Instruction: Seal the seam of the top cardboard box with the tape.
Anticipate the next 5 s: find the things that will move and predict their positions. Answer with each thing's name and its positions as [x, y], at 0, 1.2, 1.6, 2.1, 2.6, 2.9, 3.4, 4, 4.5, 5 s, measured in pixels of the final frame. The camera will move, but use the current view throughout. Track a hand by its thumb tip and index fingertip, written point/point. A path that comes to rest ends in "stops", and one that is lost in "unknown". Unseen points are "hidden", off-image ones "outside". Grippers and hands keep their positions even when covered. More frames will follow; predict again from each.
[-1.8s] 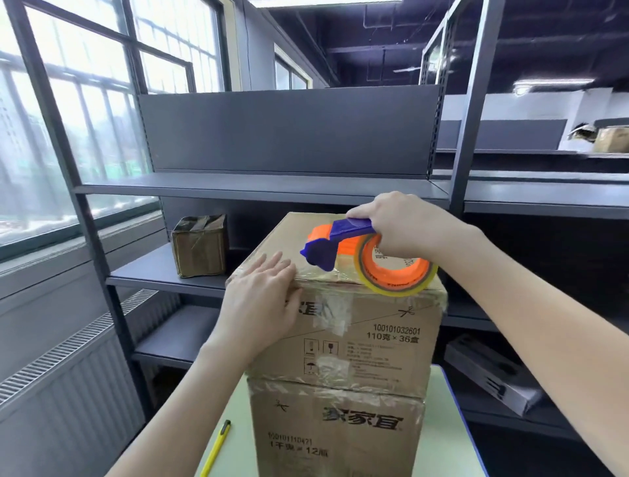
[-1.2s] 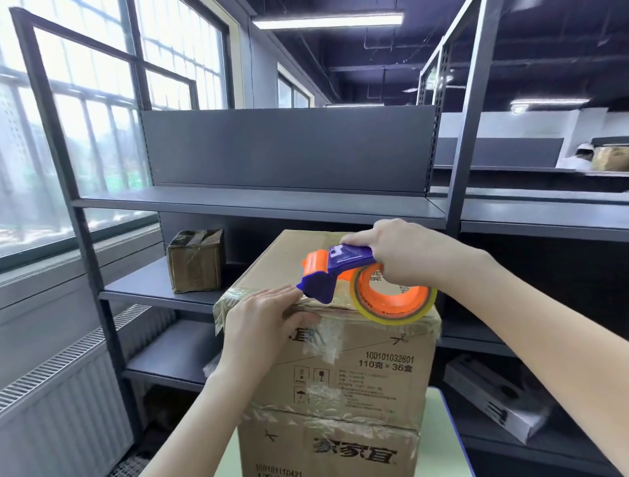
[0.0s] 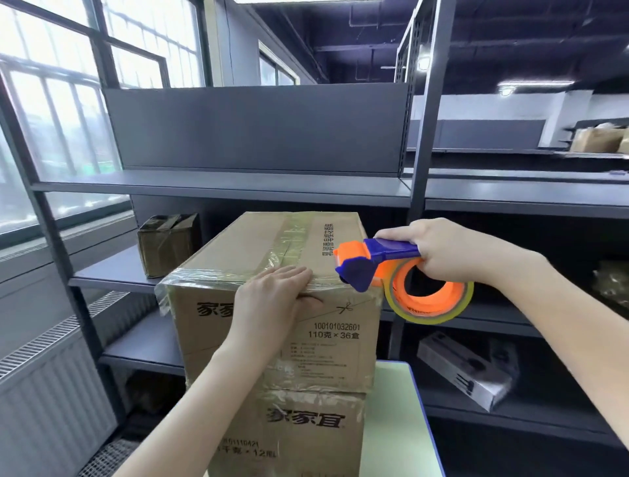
orange and blue tape dispenser: [403, 275] [453, 316] [481, 384] [458, 329] [436, 227] [318, 211] [311, 241] stops
left hand: [328, 302]/[306, 293] [385, 307]/[382, 285] [369, 301]/[379, 280] [372, 317]/[384, 311] [403, 287]/[379, 286] [281, 276]/[283, 277] [293, 269]/[294, 273] [358, 292]/[368, 276] [347, 296]/[362, 286] [282, 273]/[287, 250]
right hand: [412, 252]/[363, 230] [463, 301]/[417, 271] [483, 352]/[440, 336] [482, 317]/[438, 291] [443, 233]/[464, 180] [320, 211]/[333, 165] [355, 239]/[355, 221] [373, 293]/[358, 276] [374, 296]/[366, 267] [340, 286]/[354, 288]

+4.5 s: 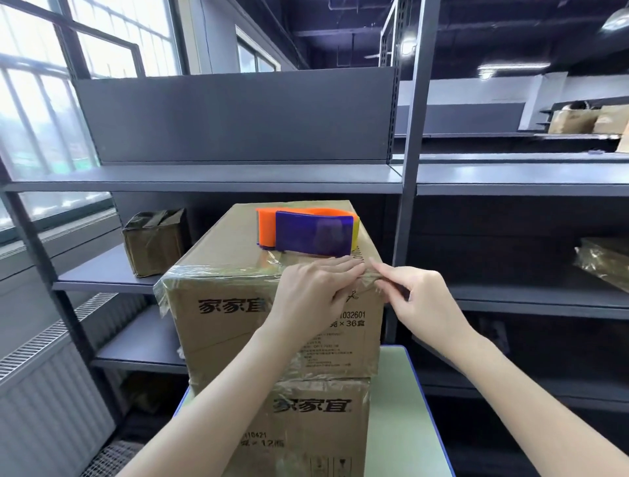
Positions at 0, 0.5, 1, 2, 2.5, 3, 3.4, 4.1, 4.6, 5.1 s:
orange and blue tape dispenser: [308, 231] [308, 231] [308, 231] [308, 231] [308, 231] [308, 231] [308, 231] [281, 229] [282, 226] [267, 207]
left hand: [350, 283]/[363, 273] [283, 264]/[287, 241] [246, 280]/[253, 265] [165, 289]/[148, 311] [160, 299]/[153, 312] [178, 293]/[150, 301] [171, 286]/[159, 295] [160, 264]/[160, 269] [210, 279]/[222, 260] [219, 291]/[226, 278]
right hand: [376, 282]/[366, 255] [342, 275]/[355, 276] [258, 283]/[249, 258] [169, 279]/[154, 266] [157, 285]/[157, 269] [163, 275]/[159, 270] [167, 276]/[159, 266] [287, 217]/[287, 210] [294, 233]/[318, 218] [255, 272]/[277, 275]

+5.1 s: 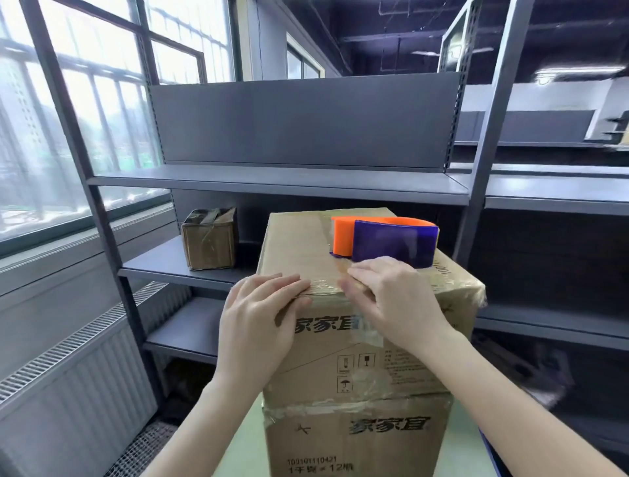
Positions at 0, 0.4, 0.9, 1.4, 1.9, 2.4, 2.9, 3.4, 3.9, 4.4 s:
cardboard box marked 110g × 36: [359, 310] [366, 314] [347, 312] [357, 315] [382, 309] [384, 307] [380, 311] [375, 317] [369, 317] [410, 307]
cardboard box marked 1kg × 12: [354, 438] [357, 445] [345, 437] [343, 435] [362, 436] [375, 441] [380, 441] [378, 443] [359, 450] [397, 444]
left hand: [304, 296]/[307, 284] [304, 275]/[319, 277] [416, 329]/[374, 300] [328, 283]/[307, 259] [284, 275]/[258, 254] [317, 308]/[288, 302] [305, 285]/[313, 284] [315, 305]/[326, 288] [391, 312]/[411, 300] [382, 283]/[389, 278]
right hand: [338, 280]/[352, 283] [384, 267]/[378, 280] [403, 264]/[406, 279] [406, 277]/[437, 303] [367, 337]/[390, 288] [402, 334]/[399, 271] [341, 322]/[342, 261] [320, 339]/[322, 294] [483, 312]/[434, 290] [492, 293]/[481, 277]

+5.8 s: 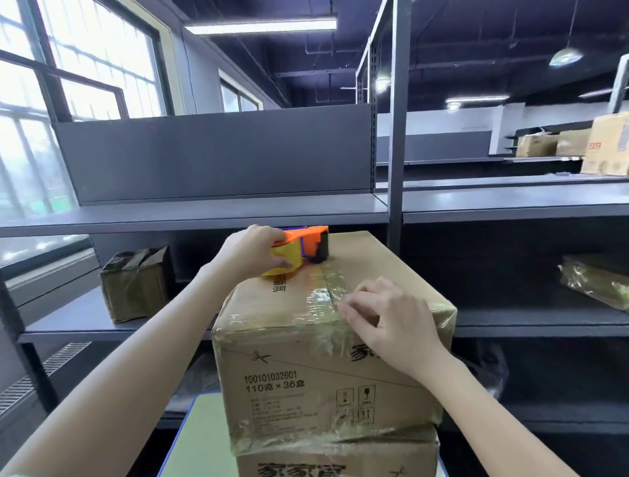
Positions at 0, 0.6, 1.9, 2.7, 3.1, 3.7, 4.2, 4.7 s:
orange and blue tape dispenser: [293, 249] [259, 256] [300, 253] [252, 260] [252, 257] [308, 267] [324, 277] [348, 292]
left hand: [293, 258]/[280, 247] [271, 289]/[279, 302] [252, 211]/[266, 221] [211, 252]/[214, 254] [191, 252]/[192, 257] [171, 276]/[177, 295] [176, 284]/[185, 299] [193, 303]/[198, 323]
right hand: [336, 304]/[338, 313] [280, 173]/[301, 245] [350, 270]/[349, 251] [278, 253]/[254, 214] [272, 241]/[238, 205] [318, 245]/[275, 214] [330, 253]/[286, 215] [350, 259]/[298, 231]

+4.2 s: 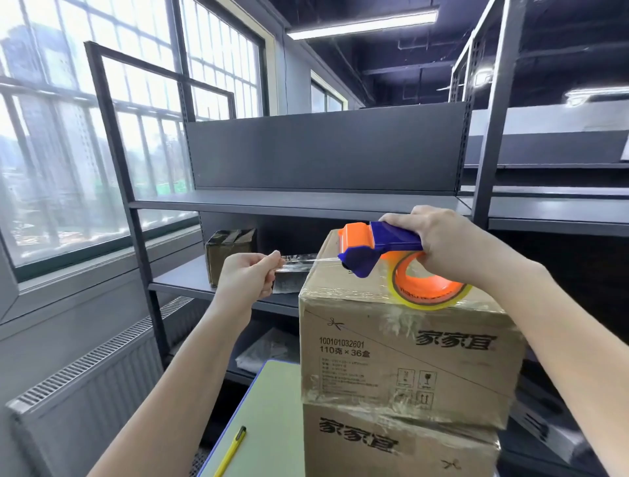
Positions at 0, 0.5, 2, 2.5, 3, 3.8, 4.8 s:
orange and blue tape dispenser: [403, 260] [423, 273] [405, 272] [378, 270] [368, 269] [471, 273] [399, 274]
cardboard box marked 110g × 36: [411, 334] [411, 334] [411, 334] [411, 334] [411, 334] [411, 334] [351, 324]
left hand: [278, 253]/[284, 266] [289, 269]/[292, 285] [292, 303]/[290, 318] [318, 300]/[315, 291] [303, 298]/[304, 277] [324, 299]/[315, 278] [324, 310]/[327, 288]
right hand: [409, 243]/[372, 206] [427, 249]/[382, 220] [406, 246]/[357, 233] [386, 243]/[339, 226] [379, 238]/[324, 233] [472, 246]/[409, 236] [405, 241]/[348, 239]

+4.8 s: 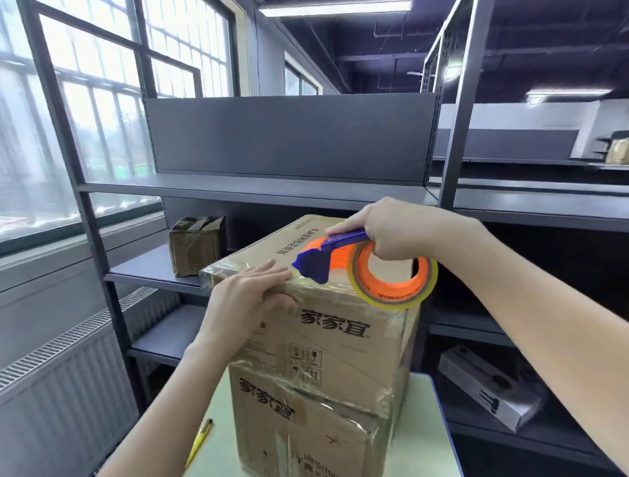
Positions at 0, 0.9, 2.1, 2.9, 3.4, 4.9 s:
orange and blue tape dispenser: [366, 264] [507, 289] [504, 324] [510, 328] [537, 332] [491, 356]
left hand: [289, 301]/[293, 278] [362, 310]/[350, 268] [415, 312]/[411, 297] [424, 320]/[407, 298] [419, 316]/[404, 296] [416, 314]/[407, 300]
right hand: [372, 230]/[315, 228] [518, 259]/[441, 248] [513, 310]/[471, 270] [518, 316]/[478, 270] [546, 316]/[494, 276] [500, 322]/[434, 308]

